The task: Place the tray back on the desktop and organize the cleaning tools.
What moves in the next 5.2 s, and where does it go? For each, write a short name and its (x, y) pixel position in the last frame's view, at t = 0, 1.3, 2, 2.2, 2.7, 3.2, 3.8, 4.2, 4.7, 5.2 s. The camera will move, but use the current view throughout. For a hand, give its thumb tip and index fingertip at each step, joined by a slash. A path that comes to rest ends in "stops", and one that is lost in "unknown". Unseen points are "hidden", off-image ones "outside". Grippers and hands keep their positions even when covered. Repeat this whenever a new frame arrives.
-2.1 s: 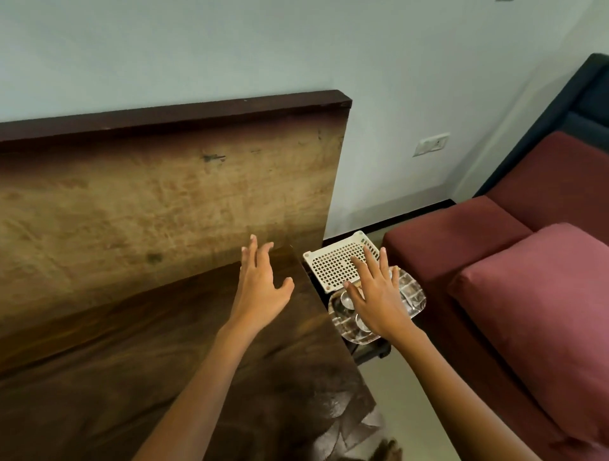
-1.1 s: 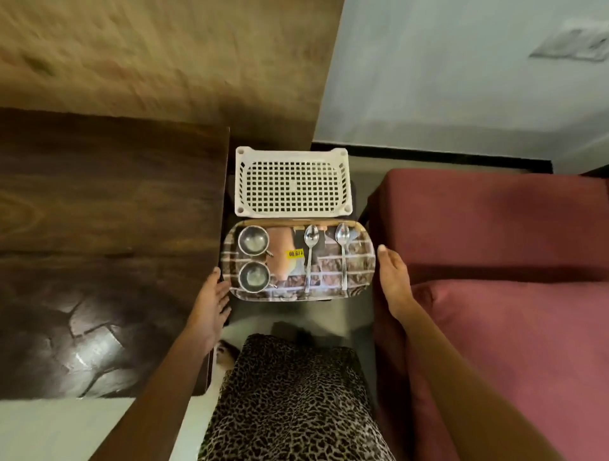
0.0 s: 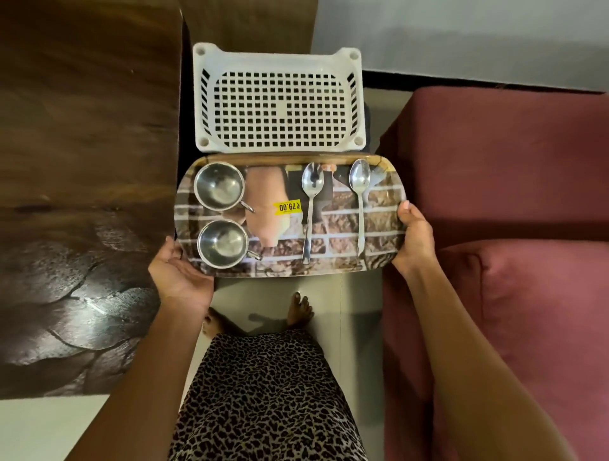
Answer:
brick-patterned tray with cups and spoons: (290, 216) hidden hidden hidden hidden outside outside outside outside outside

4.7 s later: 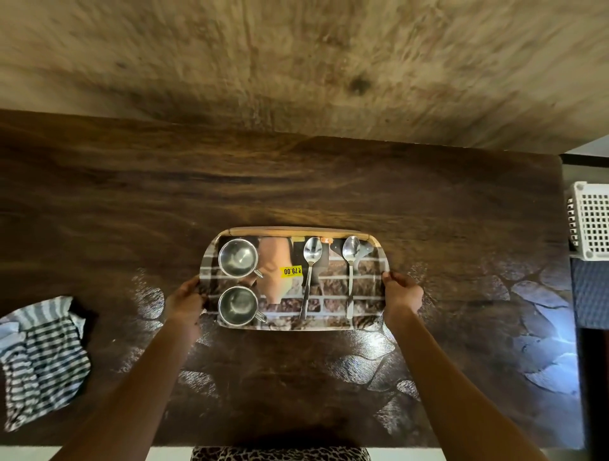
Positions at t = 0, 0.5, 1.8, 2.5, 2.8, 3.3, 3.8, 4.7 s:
black and white checked cloth: (42, 361) (42, 361) (42, 361) (46, 357) (35, 374) outside hidden outside
left hand: (200, 297)/(208, 279) (187, 316)/(192, 301) outside outside outside outside unknown
right hand: (386, 276)/(388, 274) (379, 299)/(391, 292) outside (5, 364)/(35, 327) (14, 380)/(23, 347) outside unknown

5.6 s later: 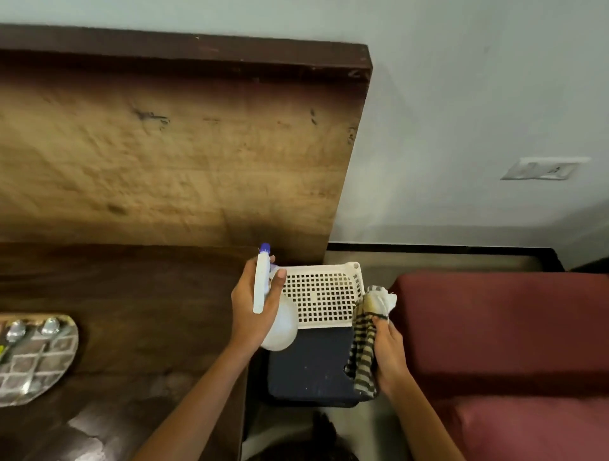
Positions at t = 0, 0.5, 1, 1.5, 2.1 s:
white spray bottle with blue nozzle: (273, 309) (301, 285) (301, 291) (295, 305) (295, 305)
black and white checked cloth: (367, 337) (368, 292) (346, 292) (341, 300) (341, 300)
white plastic basket: (317, 296) (317, 296) (317, 296) (317, 296) (319, 308)
left hand: (284, 272)/(278, 260) (308, 259)/(292, 252) (312, 276)/(293, 263) (280, 318)/(273, 296) (277, 326)/(275, 318)
right hand: (375, 318)/(364, 315) (373, 277)/(366, 276) (323, 283)/(335, 274) (362, 290)/(371, 283) (370, 319)/(369, 304)

